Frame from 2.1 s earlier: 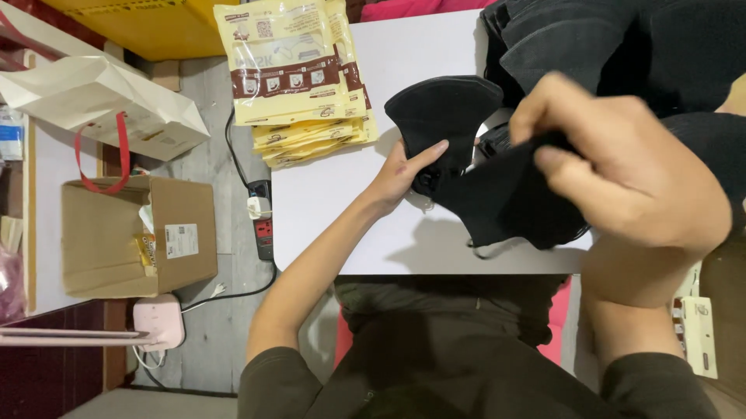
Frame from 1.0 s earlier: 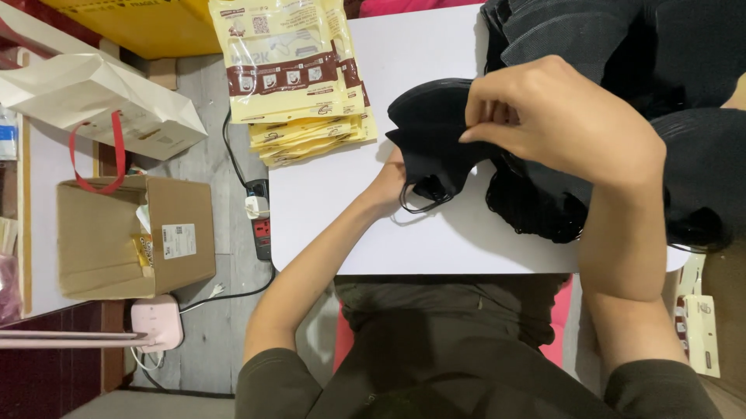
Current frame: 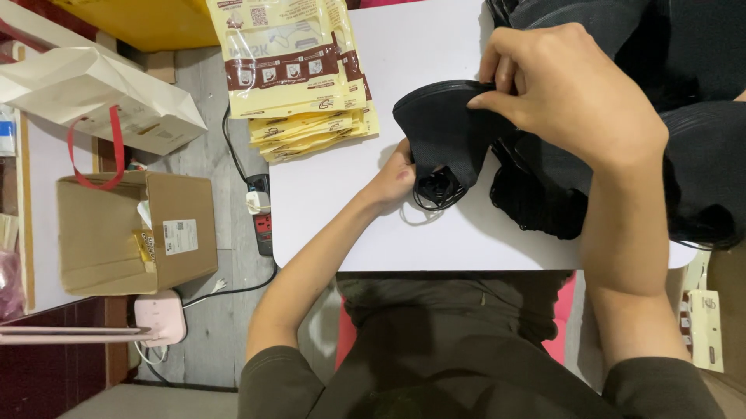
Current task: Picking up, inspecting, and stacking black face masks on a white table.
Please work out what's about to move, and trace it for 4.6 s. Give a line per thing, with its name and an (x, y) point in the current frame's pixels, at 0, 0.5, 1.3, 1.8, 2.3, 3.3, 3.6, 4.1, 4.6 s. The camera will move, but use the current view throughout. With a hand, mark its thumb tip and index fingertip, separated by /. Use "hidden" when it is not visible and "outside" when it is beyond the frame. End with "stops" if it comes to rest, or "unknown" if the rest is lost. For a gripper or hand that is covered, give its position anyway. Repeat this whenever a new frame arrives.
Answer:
stack of black face masks: (445, 130) (449, 135) (456, 130) (443, 111) (441, 110) (439, 110) (441, 112) stops
left hand: (443, 165)/(444, 157) (431, 156)/(450, 145) (459, 156)/(472, 147) (446, 133)/(462, 124) (447, 132)/(462, 119) (445, 133)/(467, 119) (448, 133)/(472, 126) stops
right hand: (478, 105)/(495, 88) (477, 104)/(487, 94) (487, 95)/(491, 80) (550, 88)/(544, 91) (560, 149)/(563, 119) (590, 139)/(552, 119) (577, 130)/(545, 118) (576, 124)/(544, 107) (571, 134)/(552, 113)

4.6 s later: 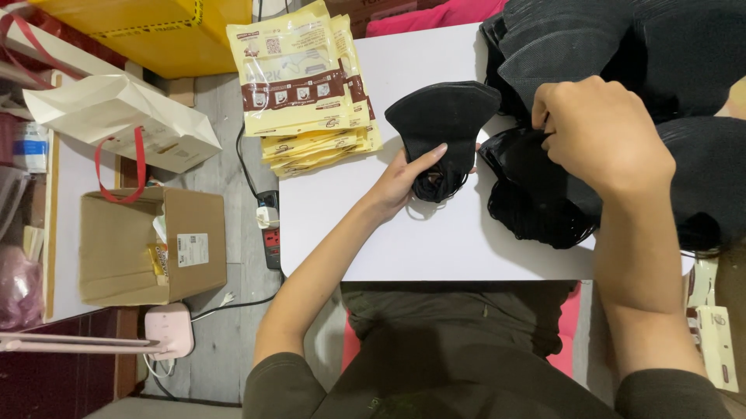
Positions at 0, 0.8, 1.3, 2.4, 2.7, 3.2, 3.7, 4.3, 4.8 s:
stack of black face masks: (442, 129) (442, 130) (442, 130) (441, 131) (441, 131) (434, 127) (436, 122) (431, 114) (438, 136)
black face mask: hidden (548, 172) (547, 171) (549, 135) (587, 136) (536, 120) (439, 216) (431, 155) (438, 147)
left hand: (446, 149)/(464, 141) (445, 151)/(458, 142) (446, 149)/(468, 142) (446, 150)/(469, 142) (446, 150)/(467, 142) (443, 148)/(458, 136) (439, 148)/(447, 137) (429, 172)/(429, 150) (438, 176)/(444, 154)
right hand: (560, 147)/(542, 129) (562, 139)/(552, 137) (546, 140)/(548, 130) (555, 76)/(582, 90) (580, 77)/(598, 90) (587, 61)/(589, 95) (464, 189)/(447, 185) (459, 143)/(476, 133) (470, 124)/(492, 115)

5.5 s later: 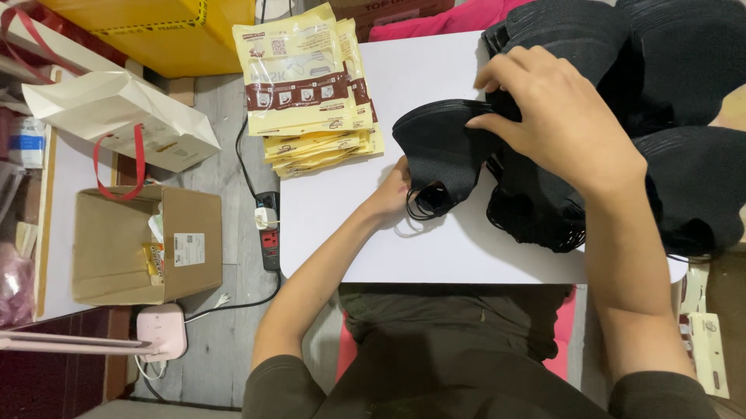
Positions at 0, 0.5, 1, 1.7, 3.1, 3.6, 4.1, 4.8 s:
stack of black face masks: (443, 145) (443, 152) (444, 152) (447, 149) (435, 132) stops
black face mask: hidden hidden hidden hidden (549, 175) (550, 174) (562, 167) (577, 157)
left hand: (434, 189)/(426, 154) (427, 177)/(429, 156) (390, 145)/(441, 155) (451, 170)/(454, 157) (439, 149)/(444, 137) stops
right hand: (476, 125)/(486, 91) (473, 127)/(447, 106) (477, 130)/(463, 92) (483, 132)/(481, 95) (545, 149)/(551, 133) (554, 145)/(561, 136) (580, 137)/(576, 129) (584, 108)/(563, 108)

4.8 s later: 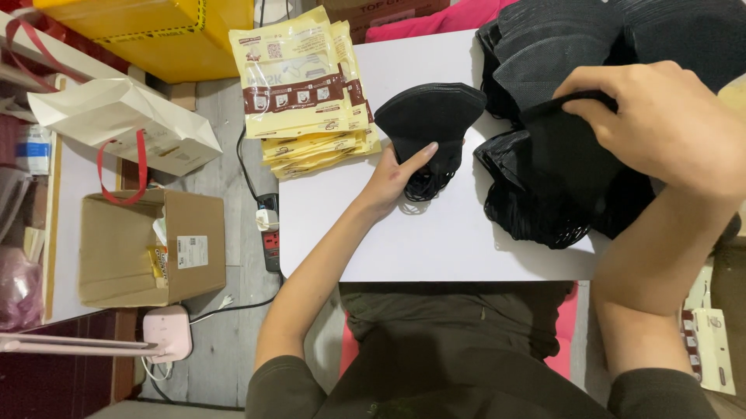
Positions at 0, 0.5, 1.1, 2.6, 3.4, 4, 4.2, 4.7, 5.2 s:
stack of black face masks: (429, 129) (428, 129) (421, 126) (427, 140) (428, 159) (430, 237) (434, 230) (431, 230) (429, 225)
black face mask: (571, 151) (567, 132) (494, 134) (433, 148) hidden hidden hidden hidden hidden
left hand: (433, 147)/(437, 135) (433, 148)/(436, 137) (434, 146)/(436, 135) (433, 178)/(425, 156) (410, 185)/(414, 147) (442, 252)/(441, 218) (440, 241)/(423, 222) (437, 245)/(432, 218) (433, 239)/(423, 219)
right hand: (577, 101)/(556, 102) (574, 76)/(585, 85) (522, 98)/(511, 88) (453, 128)/(471, 118) (441, 142)/(442, 104) (424, 250)/(416, 199) (432, 243)/(452, 175) (423, 250)/(431, 190) (429, 241)/(435, 196)

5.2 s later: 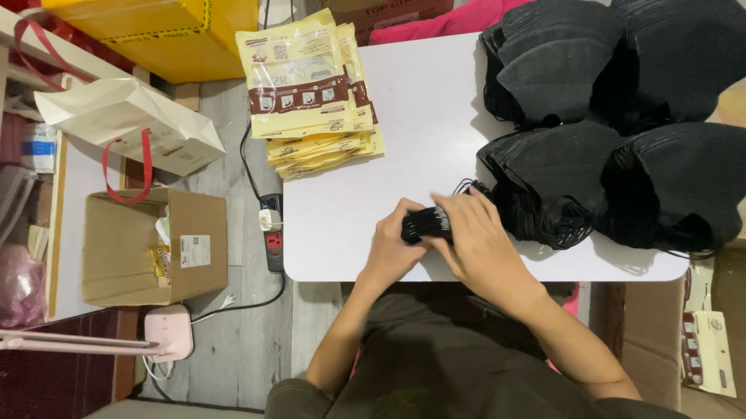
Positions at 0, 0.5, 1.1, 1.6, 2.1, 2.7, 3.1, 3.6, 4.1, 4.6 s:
stack of black face masks: (429, 225) (441, 237) (443, 243) (466, 228) (431, 160) (423, 155) (420, 151) (426, 155) stops
left hand: (432, 239)/(423, 219) (430, 258)/(417, 223) (453, 271)/(465, 231) (450, 241)/(459, 224) (426, 175)/(417, 178) (419, 160)/(426, 148) (410, 166)/(411, 156) (422, 165)/(420, 161) (432, 153)/(430, 150) (428, 156)/(428, 150)
right hand: (429, 240)/(435, 195) (459, 251)/(476, 228) (464, 250)/(462, 227) (482, 227)/(480, 201) (455, 198)/(468, 183) (441, 202)/(450, 174) (433, 200)/(438, 166) (441, 201)/(445, 175) (439, 198)/(446, 167) (434, 202)/(435, 184)

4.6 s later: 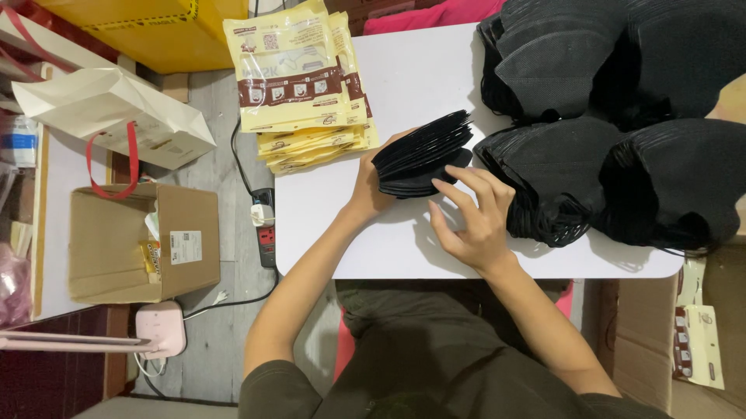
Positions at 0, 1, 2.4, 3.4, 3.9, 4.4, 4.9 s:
left hand: (424, 153)/(425, 146) (423, 155)/(422, 148) (426, 156)/(426, 135) (432, 166)/(427, 130) (434, 169)/(432, 134) stops
right hand: (430, 199)/(432, 182) (428, 204)/(432, 180) (425, 204)/(436, 174) (433, 208)/(441, 174) (433, 202)/(451, 156) (435, 206)/(441, 167) (434, 201)/(447, 159)

